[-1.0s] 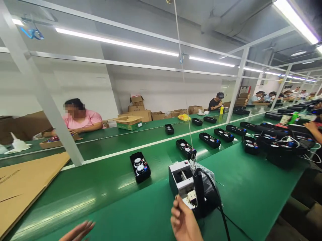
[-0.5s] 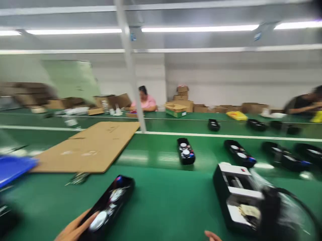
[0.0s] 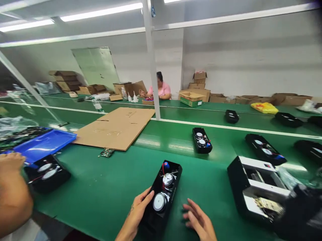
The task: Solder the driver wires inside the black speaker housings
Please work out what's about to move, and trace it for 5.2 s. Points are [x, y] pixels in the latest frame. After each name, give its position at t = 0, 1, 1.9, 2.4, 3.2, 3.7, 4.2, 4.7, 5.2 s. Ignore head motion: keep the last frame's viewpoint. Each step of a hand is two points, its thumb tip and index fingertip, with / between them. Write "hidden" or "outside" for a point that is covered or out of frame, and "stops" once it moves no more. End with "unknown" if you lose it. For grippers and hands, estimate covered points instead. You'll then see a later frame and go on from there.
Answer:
black speaker housing with two drivers: [162, 197] [202, 224] [199, 217] [198, 214] [201, 219] [199, 200] [199, 199] [200, 199] [198, 204]
left hand: [155, 190]/[159, 187] outside/[183, 205] [178, 226]/[188, 227] [177, 231]/[188, 234] [192, 238]/[196, 230] [190, 216]/[184, 208] [191, 213]/[183, 205] [192, 212]/[185, 207] [190, 227]/[191, 220]
right hand: [189, 210]/[186, 198] [206, 207]/[193, 207] [214, 239]/outside [211, 228]/[202, 224] outside [199, 213]/[190, 202] [196, 211]/[191, 203] [193, 209]/[192, 202] [206, 217]/[197, 203]

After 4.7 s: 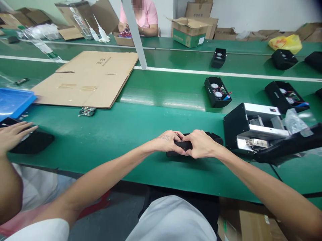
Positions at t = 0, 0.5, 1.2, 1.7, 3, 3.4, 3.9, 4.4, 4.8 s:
black speaker housing with two drivers: [194, 145] [192, 149] [190, 154] [196, 153] stops
black corded electric screwdriver: [289, 145] [289, 145] [299, 154] outside [304, 179] [307, 178] [299, 177] [284, 183] outside
left hand: [186, 155]/[179, 152] [184, 164]/[184, 160] [183, 162]/[182, 164] [189, 164]/[186, 162] [190, 165]/[186, 164] [190, 165]/[186, 164] [190, 165]/[186, 164] [189, 164]/[186, 164] [189, 163]/[187, 161]
right hand: [187, 153]/[186, 148] [200, 158]/[192, 150] [278, 147]/[287, 146] [283, 126]/[292, 131] [257, 162]/[263, 162] [257, 161]/[262, 160] [250, 160]/[255, 162] [230, 161]/[240, 167] outside

